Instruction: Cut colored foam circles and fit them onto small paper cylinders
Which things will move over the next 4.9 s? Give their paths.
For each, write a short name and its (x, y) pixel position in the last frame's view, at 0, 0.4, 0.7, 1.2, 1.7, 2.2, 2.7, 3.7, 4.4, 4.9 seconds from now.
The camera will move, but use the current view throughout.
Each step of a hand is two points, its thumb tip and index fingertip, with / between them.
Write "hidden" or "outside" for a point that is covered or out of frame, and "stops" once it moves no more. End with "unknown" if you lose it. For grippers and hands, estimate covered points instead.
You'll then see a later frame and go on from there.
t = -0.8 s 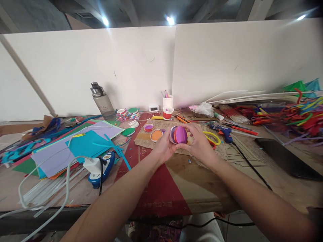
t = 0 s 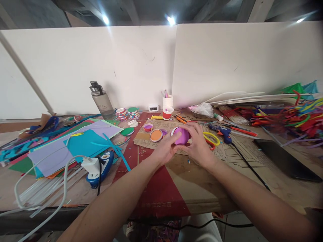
purple foam-topped round lid: (182, 136) (175, 131) (177, 132) (178, 130) (175, 131) (178, 131) (180, 132) (155, 117) (157, 119) (137, 113)
paper cylinder with lavender foam insert: (177, 134) (179, 130) (178, 127) (177, 126) (177, 135) (177, 127) (170, 124) (157, 119) (158, 122) (141, 113)
purple foam-topped round lid: (174, 142) (174, 142) (174, 142) (174, 142) (174, 142) (174, 142) (174, 142) (174, 140) (179, 133) (174, 138)
left hand: (182, 133)/(183, 129) (178, 132)/(176, 131) (180, 134)/(177, 130) (180, 133)/(178, 129) (176, 132)/(172, 133) (180, 136)/(177, 130) (180, 136)/(179, 133) (152, 117)/(152, 120) (154, 119)/(154, 121) (135, 114)/(136, 118)
right hand: (174, 145)/(178, 127) (180, 137)/(182, 124) (181, 135)/(180, 132) (181, 134)/(181, 134) (176, 139)/(180, 121) (176, 139)/(178, 121) (181, 132)/(181, 134) (171, 145)/(170, 134) (182, 126)/(177, 131) (174, 144)/(172, 129)

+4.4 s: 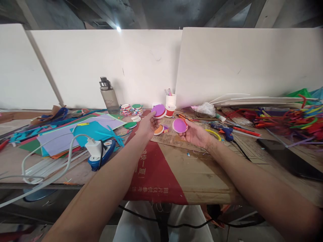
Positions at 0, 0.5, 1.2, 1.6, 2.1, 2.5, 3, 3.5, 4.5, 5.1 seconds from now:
purple foam-topped round lid: (159, 110) (141, 102) (158, 109) (146, 106) (134, 108) (152, 121) (153, 139) (155, 144) stops
paper cylinder with lavender foam insert: (160, 114) (144, 104) (159, 113) (153, 111) (150, 111) (160, 125) (157, 143) hidden hidden hidden
purple foam-topped round lid: (180, 126) (175, 131) (176, 143) (177, 144) (177, 144) (177, 144) (177, 144) (177, 144) (176, 123) (175, 125)
paper cylinder with orange foam insert: (158, 130) (158, 130) (158, 130) (158, 130) (157, 130) (181, 125) (179, 120) (172, 124) (169, 124) (170, 125)
left hand: (156, 111)/(156, 114) (138, 105)/(139, 109) (153, 111)/(153, 112) (147, 110)/(147, 110) (146, 110)/(145, 111) (159, 121)/(159, 120) (156, 133)/(158, 127) (167, 110)/(178, 116) (166, 114)/(174, 115) (171, 113)/(177, 118)
right hand: (183, 119)/(178, 125) (174, 136)/(173, 123) (175, 139)/(175, 137) (169, 134)/(168, 122) (158, 135)/(156, 122) (176, 130)/(181, 114) (179, 122)/(181, 117) (168, 132)/(174, 112) (170, 131)/(173, 116) (169, 133)/(172, 117)

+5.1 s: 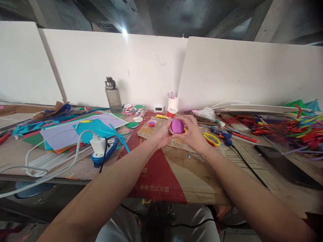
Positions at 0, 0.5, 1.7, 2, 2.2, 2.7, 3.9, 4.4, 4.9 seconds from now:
purple foam-topped round lid: (177, 126) (174, 121) (177, 124) (182, 128) (181, 152) (181, 157) stops
paper cylinder with orange foam insert: (172, 127) hidden hidden (181, 135) (180, 160) (180, 164) stops
orange foam circle: (184, 132) (184, 132) (184, 132) (184, 132) (184, 132) (184, 132) (185, 124) (190, 127) (182, 126)
left hand: (174, 115)/(180, 120) (177, 125)/(177, 120) (178, 121)/(176, 124) (161, 111)/(161, 114) (155, 112)/(155, 114) (149, 111)/(147, 113) (153, 113)/(153, 114) (160, 113)/(160, 116) (179, 122)/(178, 126)
right hand: (171, 134)/(174, 119) (176, 127)/(180, 113) (181, 122)/(181, 127) (183, 126)/(183, 130) (179, 146)/(177, 149) (187, 130)/(185, 125) (183, 127)/(182, 121) (187, 118)/(183, 122) (176, 131)/(176, 119)

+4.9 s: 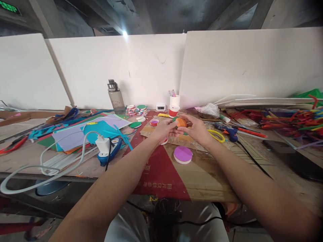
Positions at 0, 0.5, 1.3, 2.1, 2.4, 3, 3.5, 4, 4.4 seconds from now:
left hand: (180, 120)/(180, 124) (178, 118)/(177, 122) (181, 122)/(181, 125) (179, 123)/(178, 125) (180, 120)/(176, 126) (178, 118)/(180, 119) (177, 116)/(180, 121) (176, 116)/(181, 116) (178, 121)/(179, 119)
right hand: (178, 128)/(177, 117) (182, 120)/(184, 121) (184, 121)/(187, 121) (180, 125)/(178, 115) (177, 129)/(177, 116) (177, 128)/(176, 114) (176, 127)/(176, 117) (177, 129)/(176, 114) (179, 125)/(179, 113)

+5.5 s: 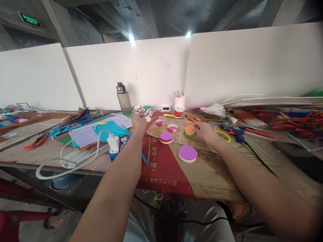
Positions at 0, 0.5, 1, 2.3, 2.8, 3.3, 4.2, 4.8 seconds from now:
green foam circle: (142, 124) (142, 124) (143, 121) (180, 116) (178, 115) (164, 117) (180, 122) (182, 121)
left hand: (145, 119)/(146, 117) (145, 128)/(144, 127) (144, 122)/(143, 121) (185, 121)/(183, 116) (181, 115)/(180, 117) (166, 118)/(163, 113) (183, 118)/(180, 120) (187, 123)/(186, 122)
right hand: (193, 128)/(191, 128) (192, 129)/(190, 129) (192, 129)/(190, 129) (190, 119)/(190, 118) (189, 120)/(190, 122) (192, 117)/(192, 116) (187, 120)/(189, 122) (186, 120)/(190, 122)

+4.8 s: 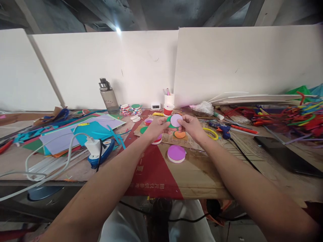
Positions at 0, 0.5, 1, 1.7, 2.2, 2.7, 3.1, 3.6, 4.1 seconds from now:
lavender foam circle: (176, 120) (177, 119) (177, 123) (162, 126) (163, 127) (160, 127) (160, 124) (162, 127) (162, 127)
small lavender foam circle: hidden hidden hidden hidden hidden hidden hidden (172, 120) (181, 129)
green foam circle: (170, 122) (165, 120) (146, 119) (147, 120) (148, 120) (148, 124) (147, 127) (147, 131) (147, 131)
left hand: (176, 123)/(174, 122) (166, 118)/(165, 120) (148, 118)/(147, 118) (150, 120)/(149, 118) (150, 120)/(149, 118) (158, 123)/(162, 120) (156, 125)/(164, 120) (147, 120)/(148, 118) (152, 126)/(148, 117)
right hand: (175, 120)/(179, 122) (176, 119)/(180, 121) (177, 122)/(180, 121) (163, 125)/(165, 124) (164, 126)/(166, 126) (158, 121)/(158, 118) (158, 128)/(155, 123) (171, 125)/(172, 123) (179, 133)/(180, 128)

